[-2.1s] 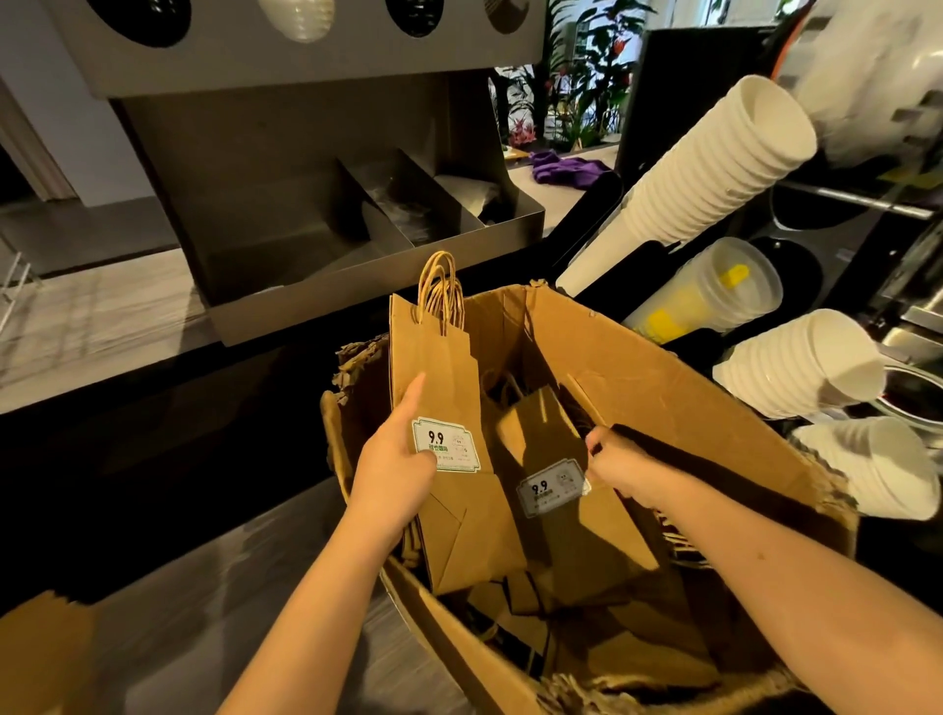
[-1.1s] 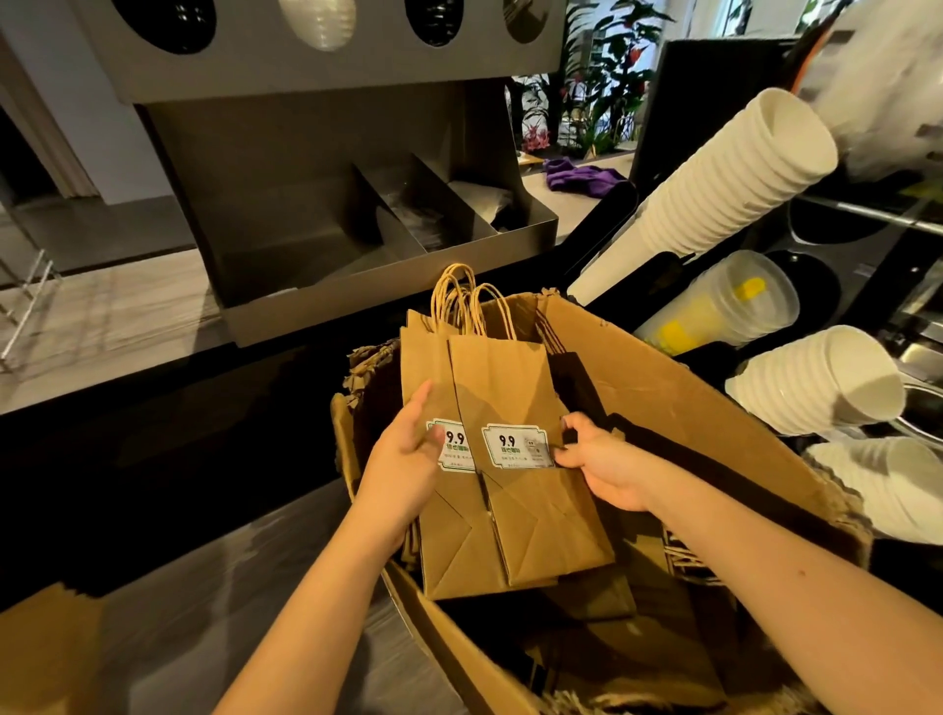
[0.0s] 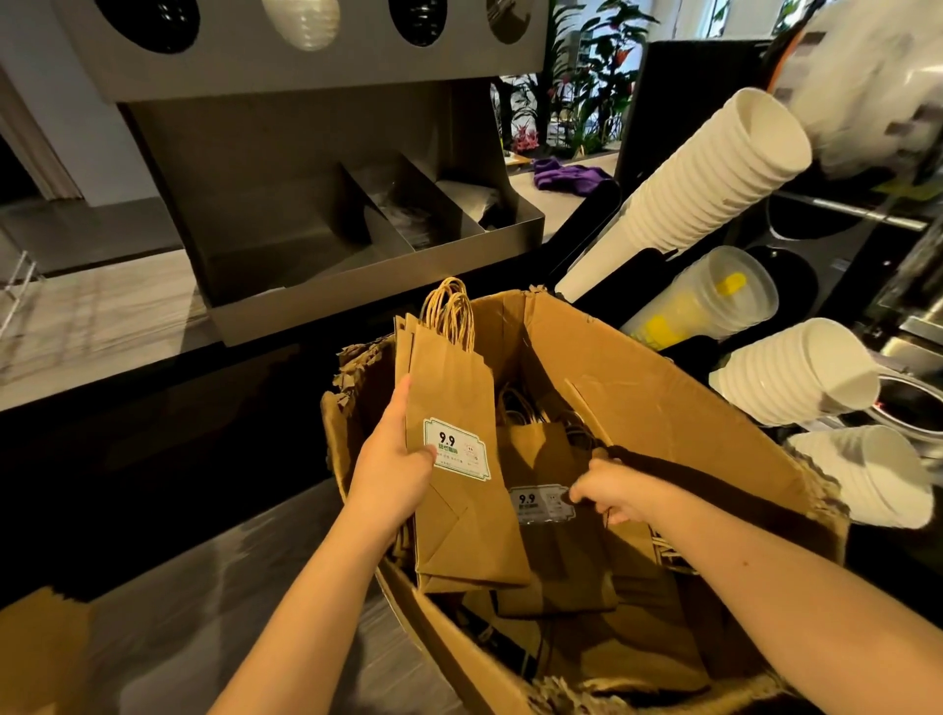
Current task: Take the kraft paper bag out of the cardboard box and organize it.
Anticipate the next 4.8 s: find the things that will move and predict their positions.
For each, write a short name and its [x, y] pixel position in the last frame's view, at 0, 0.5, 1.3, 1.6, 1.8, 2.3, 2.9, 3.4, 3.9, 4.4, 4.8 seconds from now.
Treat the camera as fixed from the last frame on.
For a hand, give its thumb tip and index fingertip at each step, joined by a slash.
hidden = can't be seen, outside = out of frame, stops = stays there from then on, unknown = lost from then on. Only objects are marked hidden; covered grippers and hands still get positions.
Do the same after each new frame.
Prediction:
stack of kraft paper bags: [457, 460] [456, 463] [445, 467] [467, 469] [475, 469] [461, 468] [455, 474] [453, 472] [449, 476] stops
kraft paper bag with label: [548, 516] [556, 493] [526, 466] [489, 465] [488, 466] [465, 469] [457, 474] [453, 473] [451, 476] stops
brown cardboard piece: hidden hidden hidden hidden hidden hidden hidden [574, 434] [606, 378] [557, 388] hidden
kraft paper bag with label: hidden hidden hidden hidden hidden hidden hidden [504, 478] [504, 478] [504, 478] [535, 500]
left hand: [434, 444]/[406, 368] [432, 447]/[404, 368] [434, 444]/[417, 387] [446, 423]/[425, 378] [471, 456]/[428, 374] [430, 449]/[424, 384] [426, 455]/[426, 396] [427, 449]/[421, 397] [423, 452]/[416, 399] stops
right hand: [571, 499]/[585, 464] [572, 472]/[573, 443] [537, 462]/[549, 433] [506, 476]/[509, 443] [494, 457]/[516, 439] [565, 473]/[563, 440] [598, 528]/[588, 459] [573, 397]/[591, 376] [661, 373]/[655, 335] [578, 382]/[566, 358] [561, 541]/[558, 498]

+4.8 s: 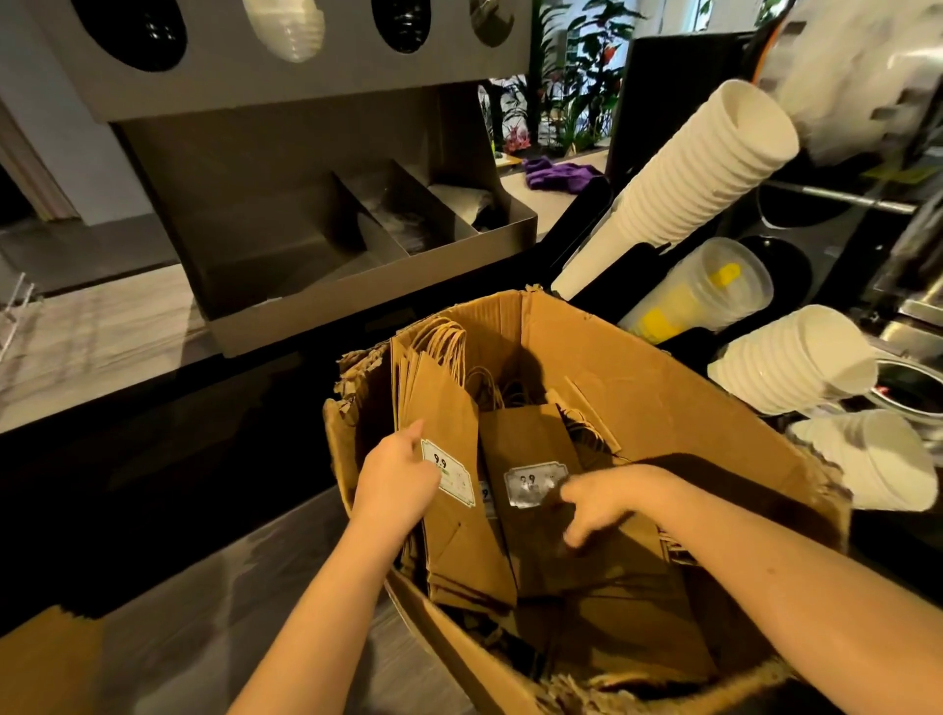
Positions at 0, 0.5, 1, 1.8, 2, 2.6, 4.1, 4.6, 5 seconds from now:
stack of kraft paper bags: [449, 482] [449, 482] [449, 484] [479, 466] [487, 445] [277, 423] [199, 701] [186, 673] [186, 673]
kraft paper bag with label: [539, 498] [546, 512] [562, 453] [483, 455] [488, 434] [228, 431] [191, 705] [178, 679] [178, 679]
left hand: [419, 458]/[412, 405] [422, 458]/[415, 406] [419, 460]/[414, 407] [461, 460]/[451, 396] [457, 442]/[447, 375] [234, 469]/[176, 364] outside [166, 668]/[123, 613] [283, 493]/[260, 434]
right hand: [567, 539]/[563, 496] [586, 513]/[591, 460] [596, 439]/[590, 440] [530, 467]/[512, 451] [524, 434]/[518, 420] [337, 403]/[349, 330] [219, 670]/[258, 641] [210, 603]/[241, 567] [272, 457]/[282, 412]

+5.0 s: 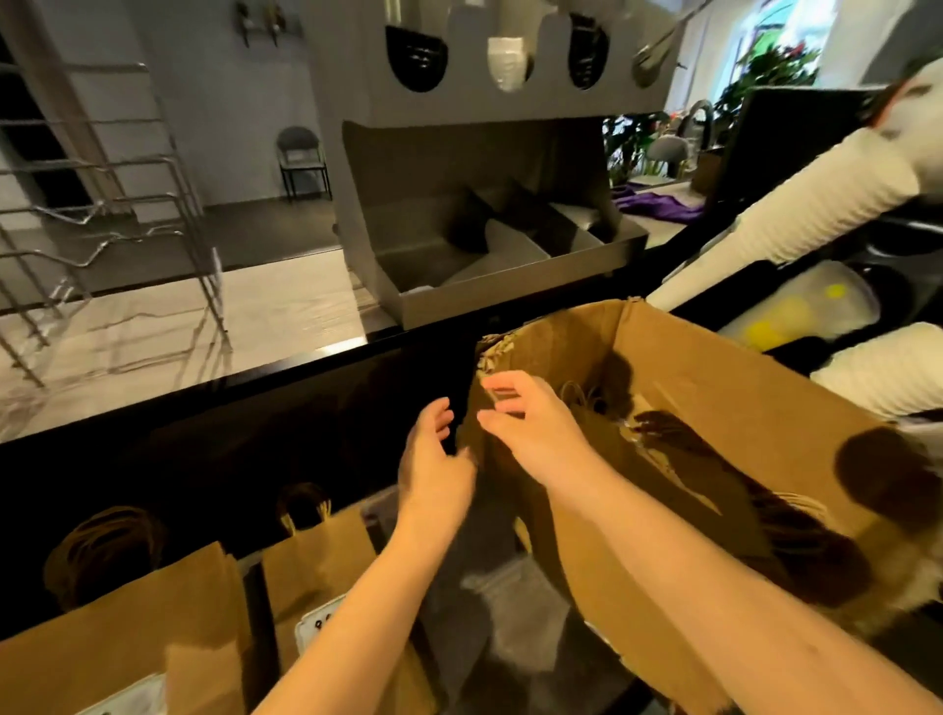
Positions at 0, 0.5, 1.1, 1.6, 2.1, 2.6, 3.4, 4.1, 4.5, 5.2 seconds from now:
bunch of kraft paper bags: hidden [635, 486] [612, 484] [626, 421] [594, 433] [586, 437] [597, 416] [622, 365] [615, 331] [623, 410]
kraft paper bag with label: hidden hidden hidden hidden [611, 471] [604, 460] [607, 428] [610, 421] [625, 419] [628, 414]
left hand: [467, 443]/[445, 393] [603, 387]/[624, 367] [581, 408]/[579, 386] [618, 411]/[585, 409] [563, 426]/[531, 369] [555, 439]/[564, 395] [558, 433]/[561, 381] [568, 397]/[590, 345] [563, 393]/[589, 343] [646, 426]/[603, 401]
right hand: [480, 406]/[480, 372] [653, 416]/[643, 390] [617, 479]/[627, 470] [620, 422]/[611, 398] [663, 480]/[657, 454] [676, 460]/[666, 458] [651, 432]/[616, 419] [656, 411]/[628, 415] [686, 405]/[677, 414] [639, 376]/[639, 372]

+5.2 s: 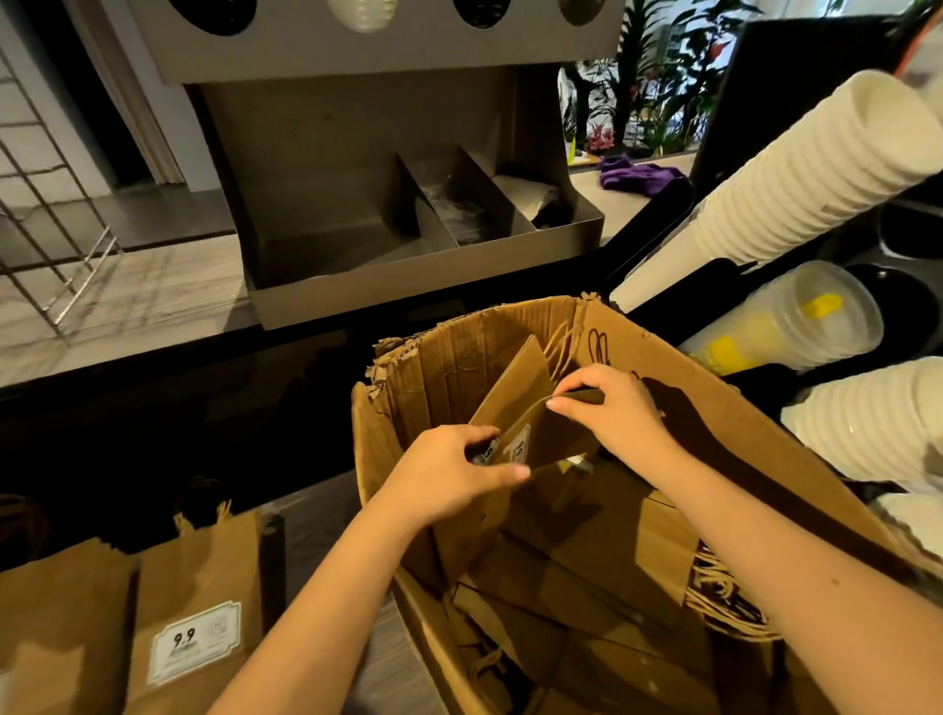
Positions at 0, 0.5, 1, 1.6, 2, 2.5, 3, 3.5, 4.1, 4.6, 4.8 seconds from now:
bunch of kraft paper bags: [483, 450] [466, 458] [452, 451] [496, 471] [489, 464] [466, 458] [460, 459] [460, 454] [451, 455] [459, 457] [481, 466]
kraft paper bag with label: [533, 442] [470, 458] [455, 451] hidden hidden hidden hidden hidden hidden hidden hidden
kraft paper bag with label: hidden [545, 477] [544, 473] [533, 479] [523, 473] [470, 458] [463, 459] [461, 456] [452, 455] hidden hidden
kraft paper bag with label: hidden hidden hidden hidden hidden [544, 486] [542, 483] [533, 460] [554, 422] [506, 471] [495, 465]
left hand: [528, 467]/[502, 425] [472, 434]/[457, 357] [442, 455]/[444, 397] [463, 473]/[518, 440] [499, 482]/[507, 442] [460, 443]/[459, 373] [436, 451]/[459, 404] [438, 455]/[453, 404] [435, 449]/[448, 401] [463, 433]/[462, 401] [474, 447]/[460, 388]
right hand: [549, 398]/[552, 392] [571, 476]/[571, 443] [585, 541]/[591, 534] [556, 458]/[546, 464] [529, 428]/[521, 420] [591, 493]/[585, 479] [602, 498]/[586, 459] [593, 483]/[565, 453] [585, 417]/[590, 392] [544, 466]/[528, 462] [518, 460]/[518, 457]

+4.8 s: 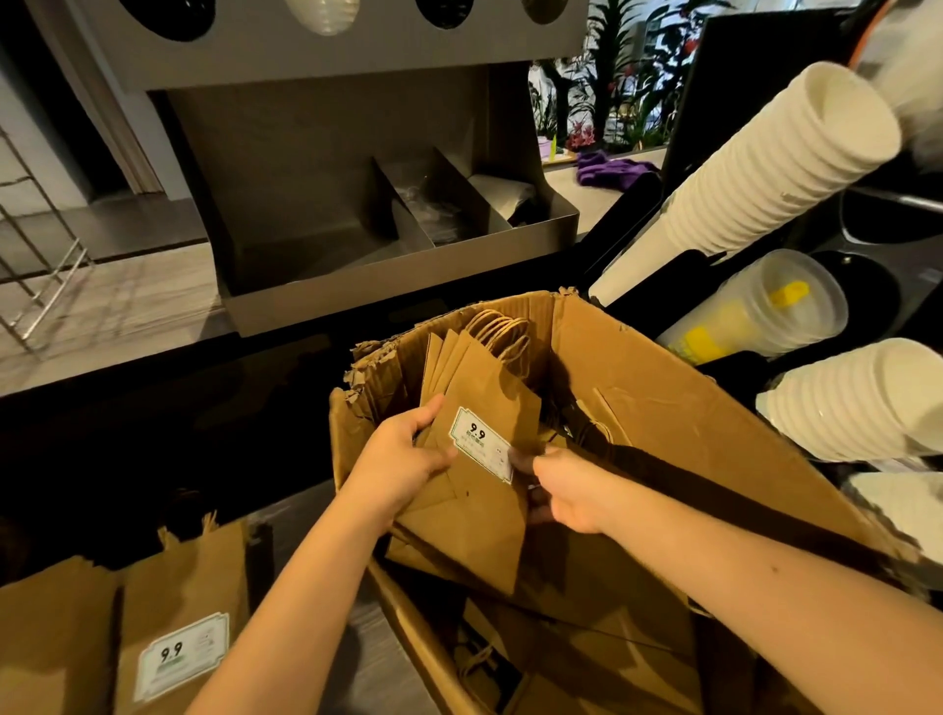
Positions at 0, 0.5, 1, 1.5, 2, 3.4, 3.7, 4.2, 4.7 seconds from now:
bunch of kraft paper bags: [464, 464] [448, 460] [444, 462] [443, 461] [442, 463] [448, 464] [446, 464] [448, 467] [439, 453]
kraft paper bag with label: [479, 463] [451, 460] [447, 462] [445, 464] [443, 465] hidden hidden hidden hidden
kraft paper bag with label: hidden [564, 549] [564, 550] [515, 460] [538, 442] [451, 464] [449, 465] [451, 467] [442, 450]
kraft paper bag with label: hidden [551, 480] [551, 480] [551, 480] [551, 480] [551, 480] [555, 485] [559, 486] [593, 454]
left hand: [456, 446]/[441, 388] [440, 436]/[434, 369] [437, 440]/[433, 369] [429, 450]/[442, 399] [426, 447]/[435, 397] [433, 449]/[436, 397] [428, 450]/[433, 398] [429, 446]/[434, 395] [433, 449]/[422, 391]
right hand: [503, 457]/[502, 454] [585, 502]/[587, 489] [581, 499]/[552, 464] [537, 459]/[533, 443] [557, 418]/[552, 411] [557, 511]/[589, 457] [563, 531]/[591, 463] [597, 464]/[576, 427] [613, 399]/[578, 399]

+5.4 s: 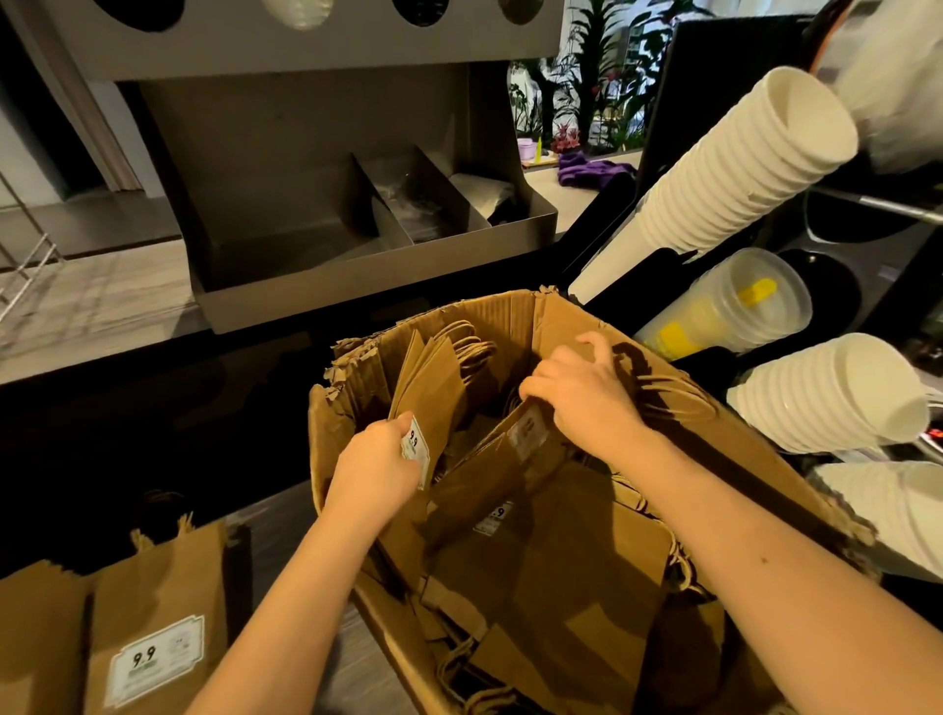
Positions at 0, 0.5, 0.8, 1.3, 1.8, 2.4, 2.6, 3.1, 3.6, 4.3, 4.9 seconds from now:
bunch of kraft paper bags: [417, 457] [438, 471] [444, 479] [437, 478] [426, 474] [414, 473] [414, 472] [414, 473] [428, 483] [431, 486] [418, 482]
kraft paper bag with label: [516, 447] [472, 486] [453, 482] [439, 480] [425, 477] hidden hidden hidden hidden hidden hidden
kraft paper bag with label: hidden hidden hidden [562, 616] [530, 580] [556, 539] [554, 542] [570, 511] [498, 481] [434, 484] [420, 484]
kraft paper bag with label: hidden hidden hidden hidden hidden hidden hidden [528, 563] [528, 563] [561, 540] [567, 510]
left hand: [406, 450]/[404, 393] [481, 473]/[463, 412] [435, 463]/[443, 403] [443, 453]/[436, 377] [419, 459]/[436, 402] [400, 460]/[410, 425] [400, 460]/[410, 420] [404, 459]/[409, 419] [425, 452]/[452, 420] [419, 457]/[431, 412] [407, 455]/[408, 418]
right hand: [557, 395]/[518, 392] [495, 406]/[471, 393] [498, 409]/[490, 383] [553, 553]/[535, 543] [553, 503]/[543, 488] [536, 493]/[540, 482] [575, 491]/[573, 464] [589, 462]/[581, 455] [535, 484]/[518, 482] [565, 480]/[562, 459] [585, 462]/[574, 460]

